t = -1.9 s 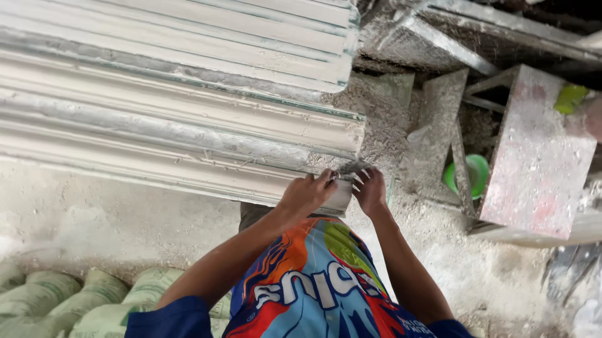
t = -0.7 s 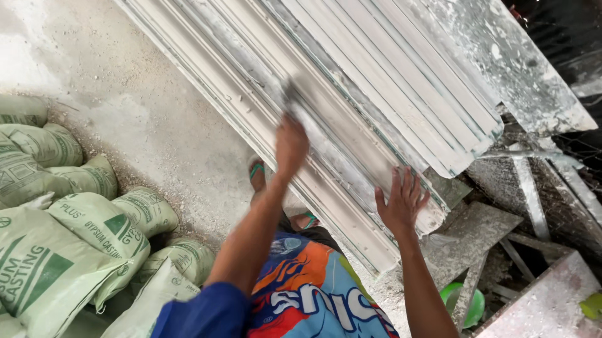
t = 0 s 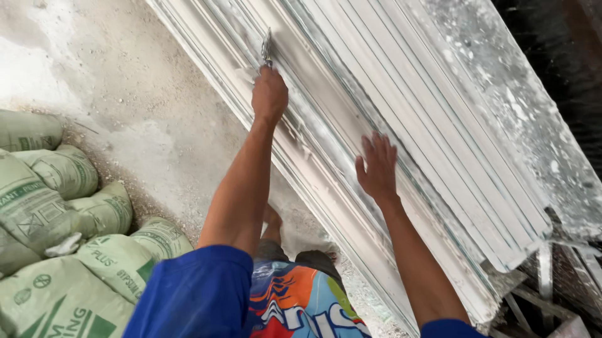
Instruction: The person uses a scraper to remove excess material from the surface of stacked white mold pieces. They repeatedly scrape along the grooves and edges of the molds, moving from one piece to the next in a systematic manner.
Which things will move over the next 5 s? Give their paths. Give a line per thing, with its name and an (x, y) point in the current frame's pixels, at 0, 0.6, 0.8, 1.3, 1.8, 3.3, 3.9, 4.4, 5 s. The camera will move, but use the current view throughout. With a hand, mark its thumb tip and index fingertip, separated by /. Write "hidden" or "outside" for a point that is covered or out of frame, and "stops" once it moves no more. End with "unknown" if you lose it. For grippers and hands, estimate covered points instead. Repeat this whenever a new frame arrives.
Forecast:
metal scraper with purple handle: (266, 53) (242, 14) outside outside outside outside outside outside outside
left hand: (279, 80)/(270, 76) (244, 32)/(239, 31) outside/(227, 9) outside outside outside outside outside outside
right hand: (360, 160)/(365, 138) (342, 128)/(348, 109) (343, 128)/(349, 110) (341, 130)/(351, 115) outside outside outside outside outside

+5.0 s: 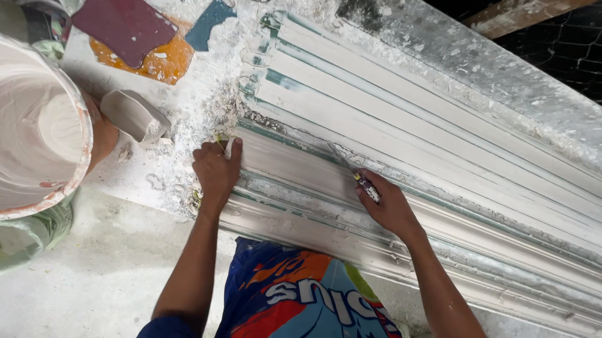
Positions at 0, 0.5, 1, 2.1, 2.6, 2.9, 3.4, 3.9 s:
metal scraper with purple handle: (357, 175) (334, 166) (263, 129) (333, 156) (375, 174) (476, 215) (478, 214) (526, 238)
left hand: (239, 143)/(224, 155) (313, 171)/(315, 162) (248, 142)/(250, 145) (305, 146)/(324, 149) (364, 165)/(366, 158) (460, 204)/(462, 198) (468, 210)/(466, 201) (523, 236)/(523, 225)
right hand: (356, 194)/(357, 172) (347, 177)/(341, 163) (286, 138)/(274, 127) (448, 249)/(468, 244) (443, 248)/(467, 246) (441, 247)/(467, 245) (445, 253)/(471, 250) (529, 294)/(557, 293)

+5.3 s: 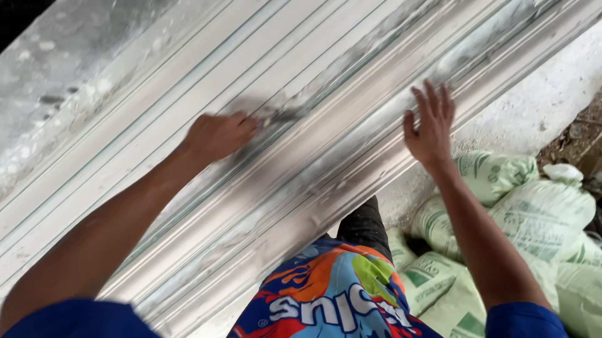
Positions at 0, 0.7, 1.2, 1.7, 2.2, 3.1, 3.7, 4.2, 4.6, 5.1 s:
metal scraper with purple handle: (277, 117) (372, 44) outside outside outside (415, 211) (398, 205) (415, 184) (460, 151) (431, 168)
left hand: (255, 132)/(249, 126) (355, 54)/(350, 45) outside outside (503, 10)/(485, 1) (416, 242)/(412, 229) (394, 235)/(394, 225) (409, 213)/(410, 201) (449, 177)/(451, 161) (428, 193)/(429, 180)
right hand: (404, 116)/(410, 91) (487, 26)/outside (488, 24)/outside (489, 25)/outside (490, 21)/outside (482, 92)/(477, 65) (484, 142)/(474, 125) (481, 154)/(464, 144) (488, 151)/(474, 142) (528, 139)/(509, 133)

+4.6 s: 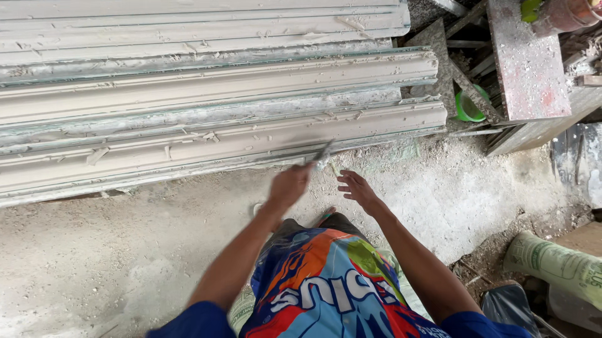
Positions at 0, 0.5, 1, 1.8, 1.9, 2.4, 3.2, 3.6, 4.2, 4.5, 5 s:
metal scraper with purple handle: (320, 157) (293, 159) (376, 142) (462, 135) (469, 136) (445, 142) (272, 167) (265, 165) (199, 175) (230, 173) (162, 183)
left hand: (304, 174)/(312, 164) (281, 177)/(288, 169) (364, 165)/(369, 153) (456, 148)/(455, 141) (462, 151)/(461, 142) (437, 165)/(432, 154) (313, 176)/(285, 170) (305, 179)/(277, 168) (238, 183)/(214, 178) (261, 180)/(242, 179) (192, 188)/(173, 189)
right hand: (344, 175)/(342, 172) (374, 180)/(369, 178) (400, 160)/(389, 160) (452, 134)/(436, 136) (455, 131)/(438, 132) (461, 119)/(452, 112) (290, 152)/(271, 143) (288, 153)/(268, 143) (291, 152)/(270, 142) (290, 149)/(267, 141) (170, 164)/(143, 159)

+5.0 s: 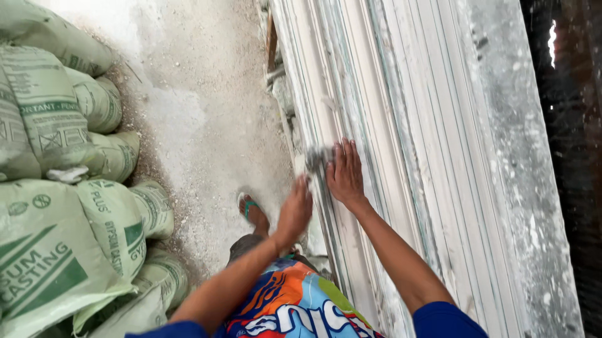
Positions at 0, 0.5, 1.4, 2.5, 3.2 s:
metal scraper with purple handle: (313, 162) (306, 130) (280, 20) outside outside
left hand: (310, 188)/(308, 171) (302, 158)/(300, 140) (278, 52)/(276, 37) outside outside
right hand: (329, 166)/(334, 145) (328, 151)/(332, 130) (329, 154)/(333, 133) outside outside

